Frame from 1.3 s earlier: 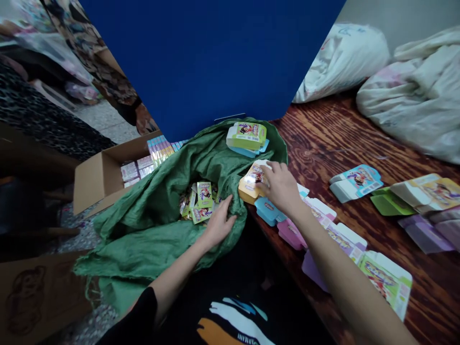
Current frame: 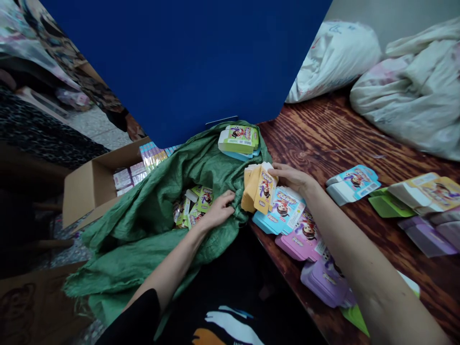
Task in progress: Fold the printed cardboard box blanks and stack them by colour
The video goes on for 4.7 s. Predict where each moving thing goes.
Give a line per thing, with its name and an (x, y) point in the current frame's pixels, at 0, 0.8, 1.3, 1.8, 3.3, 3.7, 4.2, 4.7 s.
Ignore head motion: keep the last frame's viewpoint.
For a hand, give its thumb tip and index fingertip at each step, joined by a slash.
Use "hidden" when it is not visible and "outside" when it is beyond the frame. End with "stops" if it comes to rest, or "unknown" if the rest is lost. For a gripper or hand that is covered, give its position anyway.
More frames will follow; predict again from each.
yellow printed cardboard box: hidden hidden hidden (257, 192) (303, 270) (305, 284) (293, 282) (287, 292)
left hand: (233, 212)/(241, 209) (238, 215)/(236, 219) (248, 197)/(244, 183) (250, 196)/(244, 182) (296, 248)/(294, 237) (296, 264)/(300, 248) (288, 268)/(293, 244) (288, 275)/(292, 248)

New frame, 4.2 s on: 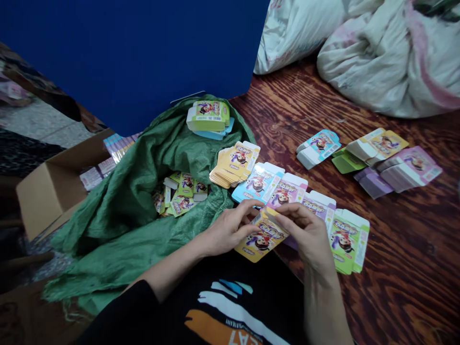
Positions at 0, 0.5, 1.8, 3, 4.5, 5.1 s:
yellow printed cardboard box: (262, 236) (257, 245) (172, 199) stops
yellow printed cardboard box: hidden hidden (235, 161) (232, 218) (237, 232) (233, 236)
left hand: (259, 227)/(263, 206) (260, 232)/(264, 210) (174, 184)/(165, 162) (231, 225)/(247, 215) (232, 224)/(234, 207) (227, 222)/(241, 210)
right hand: (272, 214)/(273, 214) (273, 224)/(275, 230) (237, 165)/(240, 141) (249, 196)/(239, 196) (242, 214)/(245, 218) (245, 222)/(236, 215)

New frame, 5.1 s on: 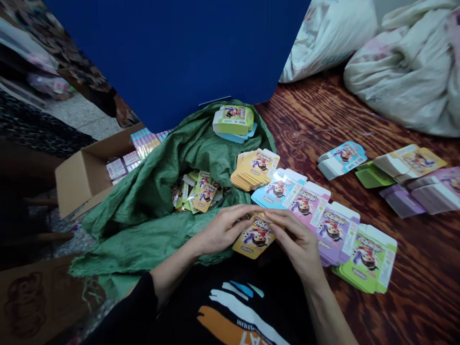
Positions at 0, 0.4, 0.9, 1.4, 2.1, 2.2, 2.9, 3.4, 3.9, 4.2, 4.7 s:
yellow printed cardboard box: (255, 237) (244, 224) (239, 211) (212, 192) (196, 184) stops
yellow printed cardboard box: hidden hidden hidden (255, 166) (264, 165) (256, 187) (265, 231) (271, 229) (270, 232) (272, 237) (263, 240)
left hand: (251, 222)/(265, 212) (237, 209)/(247, 191) (228, 197)/(235, 181) (204, 182)/(208, 172) (237, 193)/(237, 170) (249, 214)/(250, 183) (268, 226)/(273, 232) (266, 226)/(274, 207) (266, 227)/(266, 206) (266, 231)/(273, 207) (266, 232)/(274, 219)
right hand: (269, 224)/(262, 216) (264, 208)/(259, 198) (257, 170)/(252, 166) (258, 172)/(260, 153) (273, 158)/(274, 161) (268, 175)/(270, 183) (280, 215)/(269, 210) (287, 215)/(291, 218) (284, 219)/(277, 218) (284, 217)/(283, 218) (282, 233)/(274, 227)

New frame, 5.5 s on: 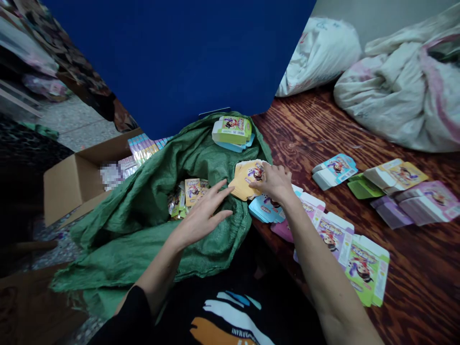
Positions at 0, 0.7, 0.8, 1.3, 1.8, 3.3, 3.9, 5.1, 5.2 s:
yellow printed cardboard box: (232, 224) (214, 205) stops
yellow printed cardboard box: (251, 176) (249, 238) (252, 236) (260, 238) (271, 230) (257, 235) (245, 228) (200, 197) (200, 197)
left hand: (231, 210)/(234, 187) (268, 263)/(264, 243) (270, 256)/(264, 242) (263, 226)/(269, 234) (266, 224)/(276, 207) (250, 228)/(255, 199) (241, 219)/(247, 196) (267, 265)/(273, 227) (274, 260)/(272, 236)
right hand: (251, 182)/(260, 166) (263, 224)/(262, 236) (267, 226)/(270, 239) (282, 222)/(273, 219) (292, 211)/(300, 194) (273, 226)/(273, 211) (273, 205)/(266, 202) (264, 218)/(263, 228) (265, 222)/(269, 236)

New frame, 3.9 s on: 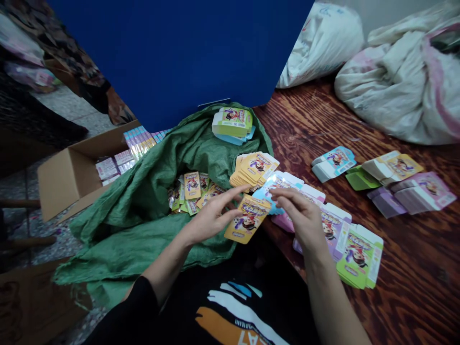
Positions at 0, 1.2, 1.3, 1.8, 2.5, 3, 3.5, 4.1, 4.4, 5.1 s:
yellow printed cardboard box: (247, 219) (202, 189) (202, 189) (202, 189) (202, 189) (202, 189) (202, 189) hidden hidden hidden
yellow printed cardboard box: hidden (252, 217) (256, 218) (260, 224) (266, 226) (265, 234) (264, 233) (208, 198) (203, 190) (203, 190)
yellow printed cardboard box: hidden hidden hidden hidden hidden hidden hidden hidden (252, 167) (250, 233)
left hand: (244, 211)/(250, 188) (272, 252)/(276, 217) (278, 248)/(274, 226) (269, 225)/(272, 225) (262, 221)/(267, 205) (264, 228)/(270, 205) (262, 225)/(268, 202) (214, 190)/(217, 175) (231, 204)/(236, 186) (273, 253)/(278, 232)
right hand: (276, 196)/(269, 193) (268, 208)/(267, 217) (270, 212)/(273, 225) (284, 211)/(272, 204) (287, 210)/(290, 192) (280, 216)/(282, 216) (284, 220)/(279, 216) (271, 183)/(267, 176) (253, 173)/(261, 163) (269, 209)/(264, 219)

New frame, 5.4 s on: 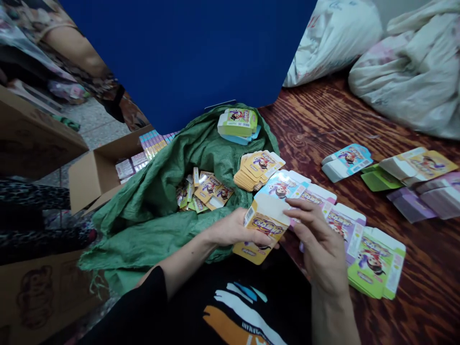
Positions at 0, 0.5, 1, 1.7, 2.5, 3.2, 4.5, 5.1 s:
yellow printed cardboard box: (262, 229) (273, 229) (276, 230) (273, 236) (266, 235) (207, 194) stops
yellow printed cardboard box: hidden hidden hidden hidden hidden (260, 165) (269, 229) (271, 231)
left hand: (277, 244)/(278, 235) (275, 219)/(277, 220) (270, 225)/(276, 208) (269, 230)/(277, 210) (267, 227)/(280, 210) (214, 190)/(214, 170) (286, 248)/(275, 238) (276, 230)/(285, 232)
right hand: (291, 221)/(282, 216) (292, 220)/(283, 216) (295, 216)/(300, 207) (286, 220)/(286, 221) (284, 226)/(275, 215) (261, 170)/(270, 156) (289, 222)/(282, 227) (290, 218)/(280, 208)

